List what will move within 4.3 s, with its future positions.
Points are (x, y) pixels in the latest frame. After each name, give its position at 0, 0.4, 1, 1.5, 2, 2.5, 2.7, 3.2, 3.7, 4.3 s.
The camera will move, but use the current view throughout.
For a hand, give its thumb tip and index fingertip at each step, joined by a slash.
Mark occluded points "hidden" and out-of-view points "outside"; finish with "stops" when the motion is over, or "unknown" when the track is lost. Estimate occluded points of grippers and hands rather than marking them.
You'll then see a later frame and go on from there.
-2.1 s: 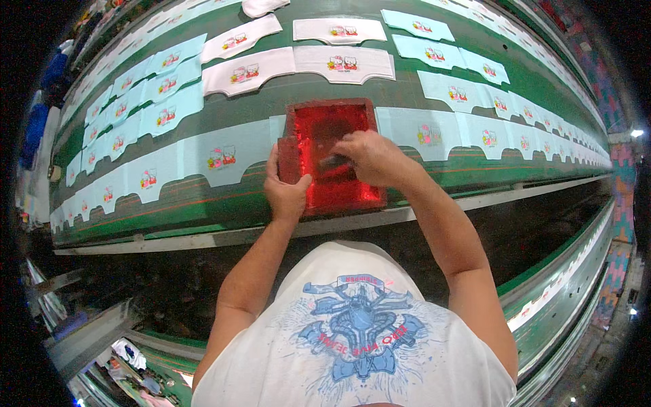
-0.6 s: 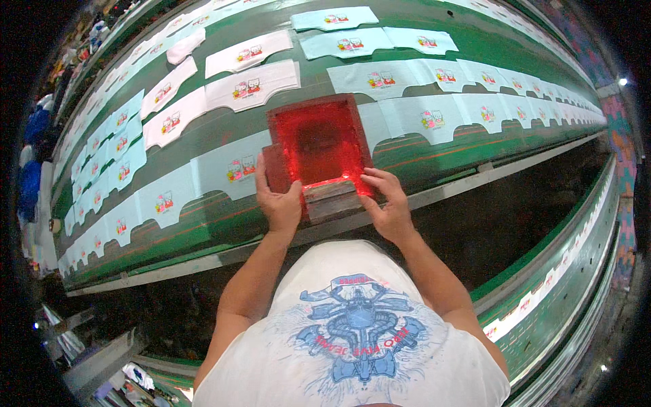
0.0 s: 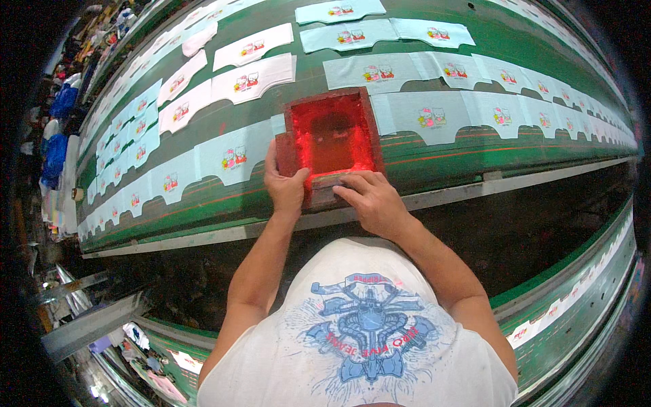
red-inked wooden screen printing frame: (332, 147) (335, 147) (338, 150) (337, 146) (345, 140) (428, 131) (432, 132) (426, 132) (431, 136) (431, 135)
small wooden squeegee: (335, 187) (337, 184) (334, 112) (336, 183) (350, 187) (434, 172) (438, 171) (441, 169) (426, 104) (441, 169)
left hand: (307, 168)/(276, 140) (310, 169)/(278, 139) (294, 155)/(284, 138) (311, 162)/(286, 141) (315, 166)/(282, 138) (397, 151)/(369, 119) (399, 151)/(371, 119) (405, 153)/(374, 122) (399, 143)/(377, 123) (389, 141)/(377, 124)
right hand: (353, 204)/(338, 189) (358, 191)/(339, 178) (352, 114)/(330, 104) (355, 195)/(333, 179) (384, 189)/(390, 168) (466, 180)/(468, 161) (469, 182)/(471, 162) (451, 179)/(440, 165) (444, 114)/(425, 100) (454, 186)/(439, 170)

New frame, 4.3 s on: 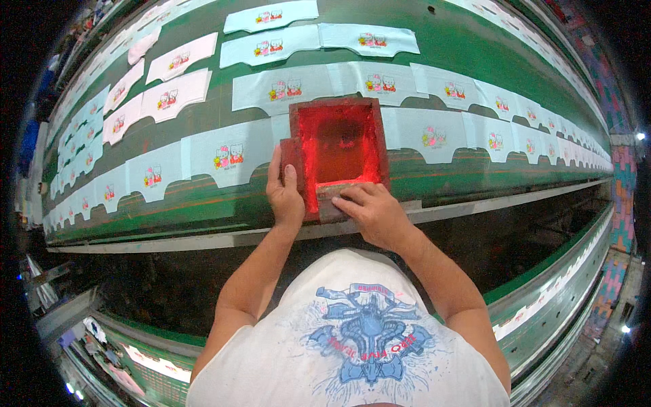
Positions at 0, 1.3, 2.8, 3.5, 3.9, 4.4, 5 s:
red-inked wooden screen printing frame: (339, 158) (330, 159) (433, 149) (420, 148) (427, 153) (430, 153) (438, 149)
small wooden squeegee: (341, 198) (332, 204) (432, 187) (435, 184) (429, 117) (437, 181) (439, 190)
left hand: (288, 165)/(279, 146) (277, 168)/(265, 151) (401, 165)/(374, 133) (399, 164)/(369, 132) (393, 153)/(375, 132) (402, 157)/(383, 135) (409, 167)/(389, 132)
right hand: (355, 217)/(337, 200) (382, 109)/(385, 89) (456, 203)/(460, 190) (446, 187)/(438, 178) (440, 126)/(428, 112) (445, 190)/(434, 177) (462, 192)/(466, 175)

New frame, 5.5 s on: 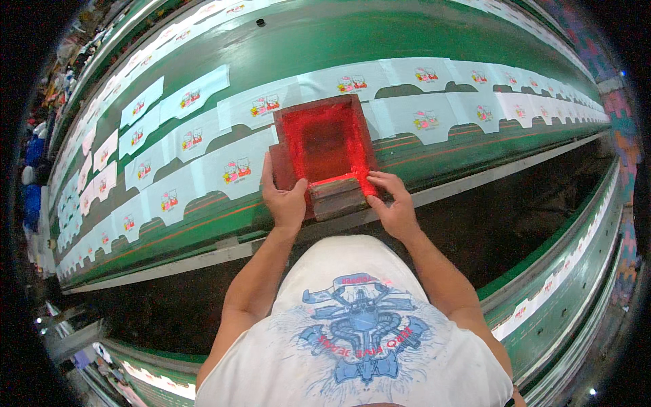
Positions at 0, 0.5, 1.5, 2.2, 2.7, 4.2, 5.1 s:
red-inked wooden screen printing frame: (324, 154) (336, 153) (341, 155) (341, 153) (359, 143) (424, 136) (425, 134)
small wooden squeegee: (337, 196) (344, 193) (334, 128) (348, 190) (370, 189) (428, 138) (438, 169)
left hand: (302, 179)/(268, 152) (308, 179)/(274, 154) (301, 166)/(281, 149) (313, 168)/(284, 152) (333, 169)/(298, 143) (401, 148)/(374, 129) (405, 148)/(376, 129)
right hand: (367, 199)/(369, 179) (381, 202)/(377, 182) (350, 133)/(334, 124) (362, 203)/(339, 188) (398, 187)/(400, 167) (445, 139)/(431, 133) (450, 184)/(436, 167)

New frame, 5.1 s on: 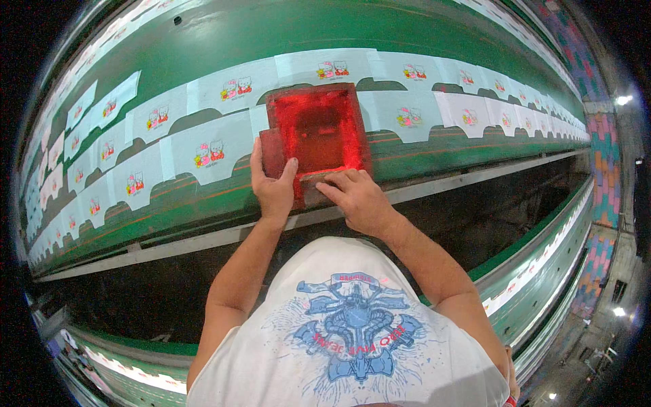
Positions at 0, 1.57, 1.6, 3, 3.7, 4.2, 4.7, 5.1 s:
red-inked wooden screen printing frame: (318, 143) (399, 135) (399, 134) (408, 133) (441, 125) (467, 127) (454, 126) (459, 128)
small wooden squeegee: (324, 187) (417, 174) (417, 173) (416, 163) (445, 163) (470, 157) (477, 158) (473, 148)
left hand: (290, 160)/(259, 139) (379, 151)/(347, 122) (379, 151)/(347, 122) (381, 138)/(355, 119) (418, 141)/(397, 112) (446, 139)/(428, 111) (445, 140)/(423, 112) (445, 139)/(428, 112)
right hand: (340, 205)/(321, 185) (426, 190)/(420, 174) (426, 189)/(419, 172) (429, 177)/(414, 159) (463, 169)/(467, 152) (486, 169)/(489, 153) (479, 176)/(481, 161) (481, 152)/(476, 145)

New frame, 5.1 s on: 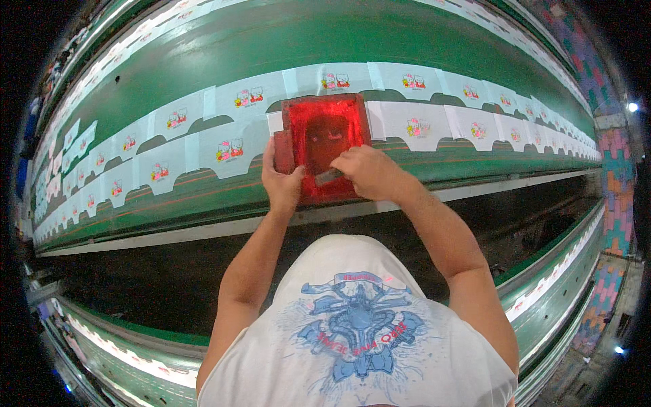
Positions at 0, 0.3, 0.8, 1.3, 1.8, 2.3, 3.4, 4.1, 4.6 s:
red-inked wooden screen printing frame: (327, 149) (329, 151) (328, 151) (328, 148) (374, 139) (416, 141) (416, 145) (418, 142) (431, 138)
small wooden squeegee: (334, 174) (328, 121) (330, 163) (336, 190) (383, 182) (421, 178) (418, 116) (427, 177) (437, 180)
left hand: (302, 165)/(272, 137) (294, 158)/(275, 140) (293, 161)/(277, 142) (302, 166)/(273, 139) (348, 158)/(319, 128) (386, 157)/(362, 126) (384, 147)/(367, 129) (397, 153)/(372, 129) (409, 155)/(389, 124)
right hand: (350, 179)/(340, 169) (341, 125)/(327, 114) (343, 174)/(326, 159) (344, 212)/(333, 188) (406, 190)/(409, 170) (443, 188)/(447, 170) (426, 121)/(413, 109) (434, 188)/(421, 171) (453, 181)/(456, 164)

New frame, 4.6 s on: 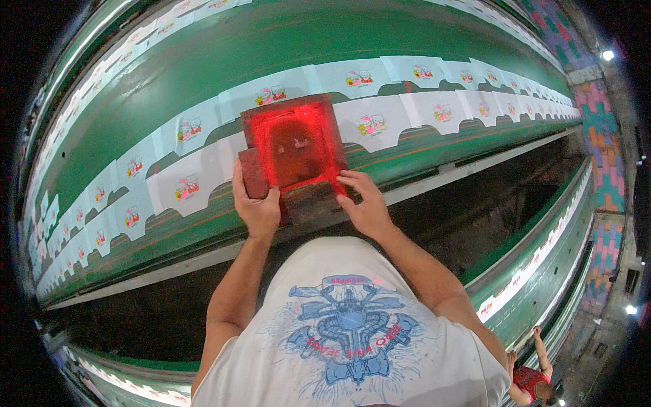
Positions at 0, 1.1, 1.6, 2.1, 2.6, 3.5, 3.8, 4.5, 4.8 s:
red-inked wooden screen printing frame: (295, 157) (365, 140) (373, 142) (372, 143) (371, 140) (437, 124) stops
small wooden squeegee: (310, 205) (385, 177) (375, 135) (376, 146) (383, 178) (445, 158) (445, 157) (453, 152) (449, 139)
left hand: (273, 184)/(239, 160) (346, 163)/(311, 137) (339, 152)/(317, 137) (339, 156)/(319, 138) (352, 160)/(319, 138) (416, 141)/(393, 115) (411, 144)/(389, 117) (423, 141)/(399, 116) (420, 141)/(399, 115)
right hand: (337, 200)/(338, 179) (394, 195)/(389, 177) (387, 136)/(377, 132) (388, 155)/(371, 141) (396, 195)/(384, 178) (465, 161)/(465, 144) (468, 163)/(469, 147) (461, 157)/(453, 147) (460, 142)/(449, 135)

